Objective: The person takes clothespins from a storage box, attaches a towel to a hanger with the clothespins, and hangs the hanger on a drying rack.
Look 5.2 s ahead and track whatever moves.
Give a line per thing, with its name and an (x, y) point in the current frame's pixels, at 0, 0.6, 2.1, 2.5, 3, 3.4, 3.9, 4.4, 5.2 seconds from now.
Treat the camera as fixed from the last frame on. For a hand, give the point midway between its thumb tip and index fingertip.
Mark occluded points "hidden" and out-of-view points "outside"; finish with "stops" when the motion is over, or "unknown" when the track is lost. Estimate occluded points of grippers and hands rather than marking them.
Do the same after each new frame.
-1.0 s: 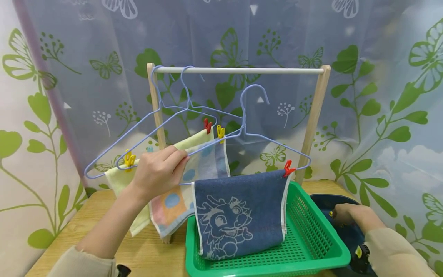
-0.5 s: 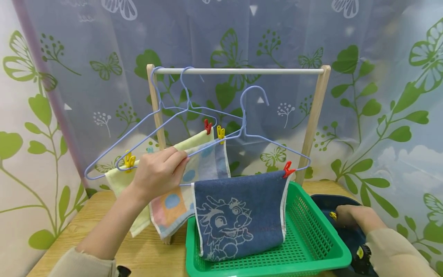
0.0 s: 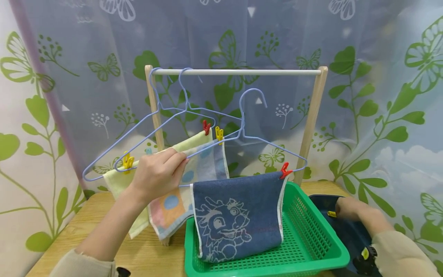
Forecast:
yellow clothespin: hidden (332, 208) (333, 191) (320, 185) (297, 184) (278, 181) (257, 185) (242, 186) (223, 184)

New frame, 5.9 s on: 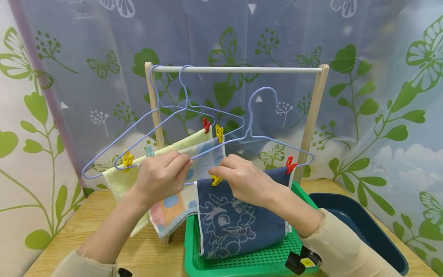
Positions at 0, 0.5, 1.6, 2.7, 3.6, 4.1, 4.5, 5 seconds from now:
light blue wire hanger: (249, 138) (251, 137) (250, 139) (235, 132) (220, 126) (213, 124) (209, 119) (207, 111)
dark blue dragon towel: (242, 214) (244, 215) (245, 217) (234, 211) (226, 205) (221, 203) (218, 198) (218, 192)
yellow clothespin: (217, 180) (215, 183) (217, 184) (207, 177) (195, 172) (191, 170) (188, 166) (187, 158)
red clothespin: (290, 165) (294, 167) (295, 171) (280, 161) (264, 154) (258, 150) (255, 145) (251, 138)
left hand: (190, 161) (192, 160) (193, 162) (181, 159) (168, 155) (164, 154) (162, 150) (160, 142)
right hand: (219, 172) (215, 175) (220, 179) (259, 192) (295, 209) (306, 218) stops

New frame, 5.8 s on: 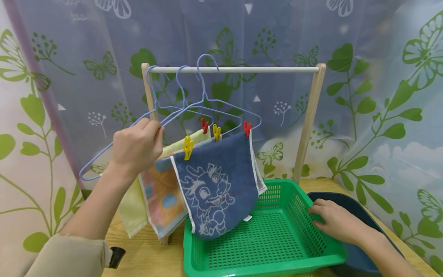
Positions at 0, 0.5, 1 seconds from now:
left hand: (161, 130) (168, 129) (168, 137)

